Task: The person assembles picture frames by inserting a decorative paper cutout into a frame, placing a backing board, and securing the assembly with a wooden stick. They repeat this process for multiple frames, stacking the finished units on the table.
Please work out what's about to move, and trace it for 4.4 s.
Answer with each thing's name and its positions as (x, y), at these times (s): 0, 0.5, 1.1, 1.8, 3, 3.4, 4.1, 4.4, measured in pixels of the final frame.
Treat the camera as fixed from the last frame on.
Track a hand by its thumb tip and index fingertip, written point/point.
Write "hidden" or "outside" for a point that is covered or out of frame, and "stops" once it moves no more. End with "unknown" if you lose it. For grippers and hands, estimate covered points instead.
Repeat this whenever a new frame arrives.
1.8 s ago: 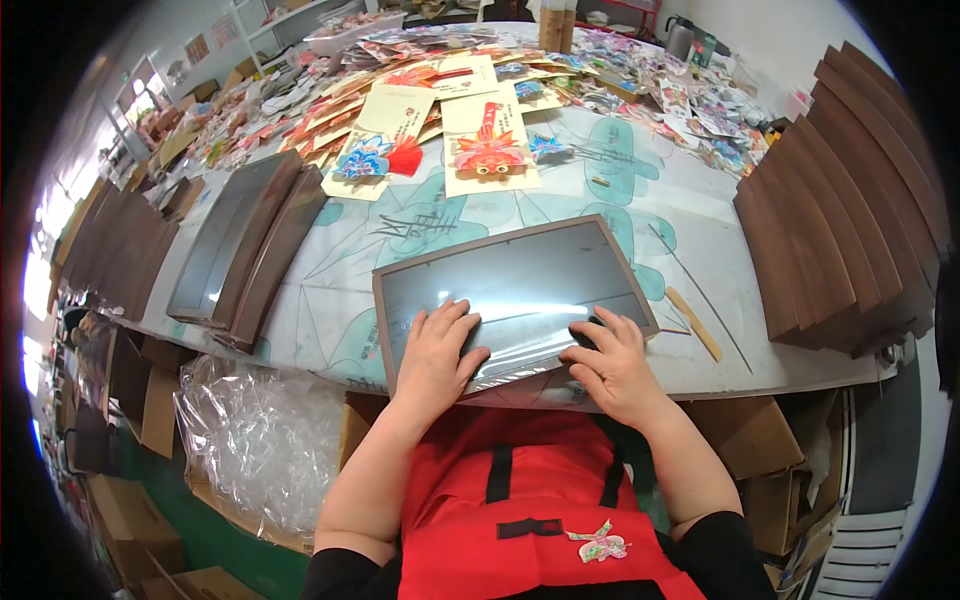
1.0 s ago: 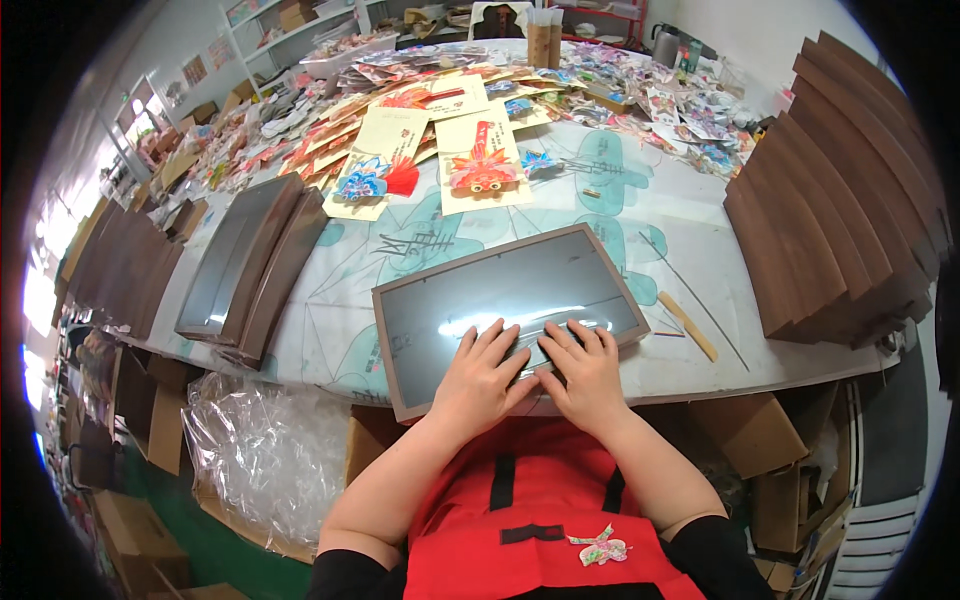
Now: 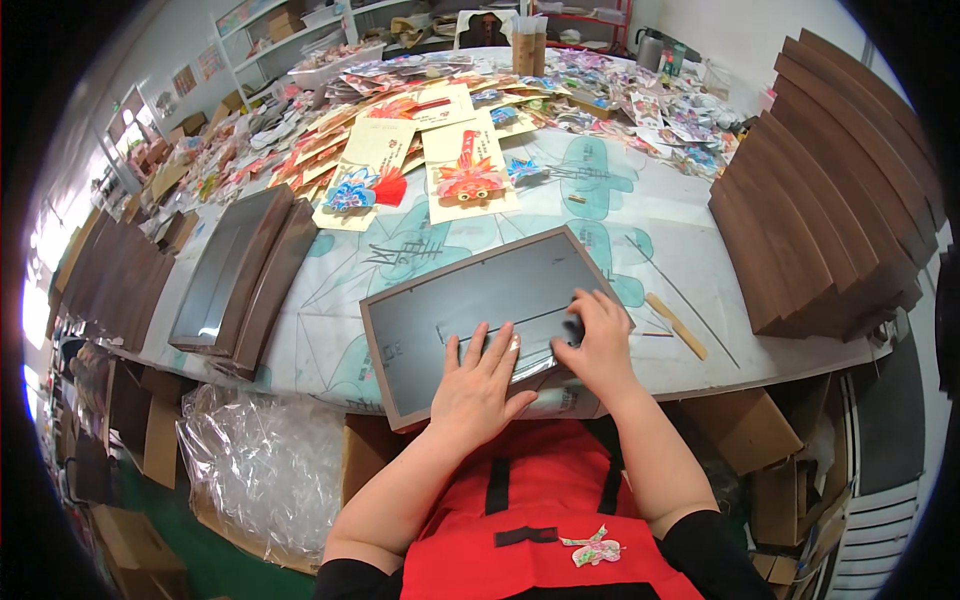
brown picture frame with black backing: (492, 325) (493, 323) (497, 322) (477, 334) (474, 351) (461, 274) (651, 187) (657, 177)
clear plastic wrap: (502, 330) (513, 327) (370, 326) (431, 410) hidden hidden (484, 328) (366, 366)
left hand: (532, 395)/(511, 345) (543, 389)/(525, 337) (301, 307)/(281, 292) (401, 415)/(397, 390) (455, 433)/(444, 416) (468, 372)/(471, 352) (439, 395)/(439, 395) (310, 425)/(318, 423)
right hand: (559, 337)/(574, 313) (616, 302)/(614, 293) (618, 314)/(611, 292) (528, 381)/(525, 348) (505, 422)/(502, 363) (520, 367)/(531, 302) (649, 247)/(684, 220) (742, 213)/(731, 203)

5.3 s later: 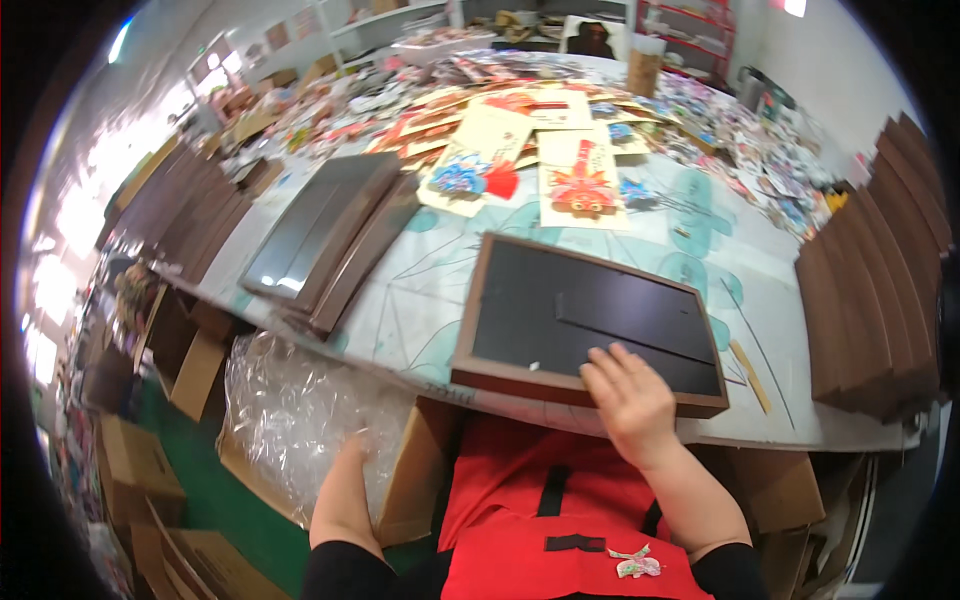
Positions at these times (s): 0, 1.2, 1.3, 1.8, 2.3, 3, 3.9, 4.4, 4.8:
brown picture frame with black backing: (591, 324) (592, 330) (585, 331) (580, 330) (580, 331) (575, 330) (571, 326) stops
flat wooden stick: (750, 376) (760, 351) (731, 343) (654, 386) (650, 400) (527, 361) (525, 322) (490, 324) (483, 321)
left hand: (384, 440)/(379, 432) (571, 409)/(579, 371) (602, 410)/(611, 366) (615, 411)/(622, 375) (617, 410)/(622, 387) (496, 386)/(494, 346) (467, 344)/(457, 316) (458, 334)/(454, 312) (456, 332)/(455, 312)
right hand: (602, 390)/(591, 368) (761, 373)/(761, 370) (735, 369)/(734, 361) (660, 386)/(670, 391) (662, 407)/(676, 406) (540, 366)/(552, 366) (555, 345)/(537, 328) (522, 333)/(493, 321) (509, 329)/(489, 319)

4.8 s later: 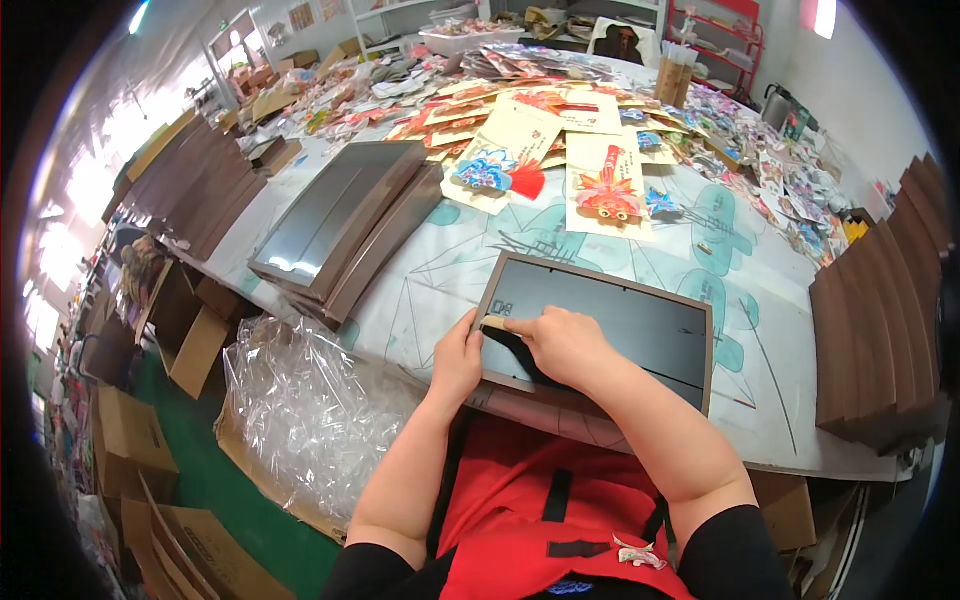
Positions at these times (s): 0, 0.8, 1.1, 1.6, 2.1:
flat wooden stick: (509, 325) (568, 292) (640, 312) (635, 309) (694, 333)
left hand: (476, 333)/(476, 311) (486, 349)/(481, 322) (483, 347)/(479, 320) (483, 351)/(480, 323) (476, 346)/(472, 320)
right hand: (532, 336)/(512, 323) (579, 304)/(567, 282) (647, 335)/(639, 311) (640, 333)/(635, 304) (695, 359)/(693, 338)

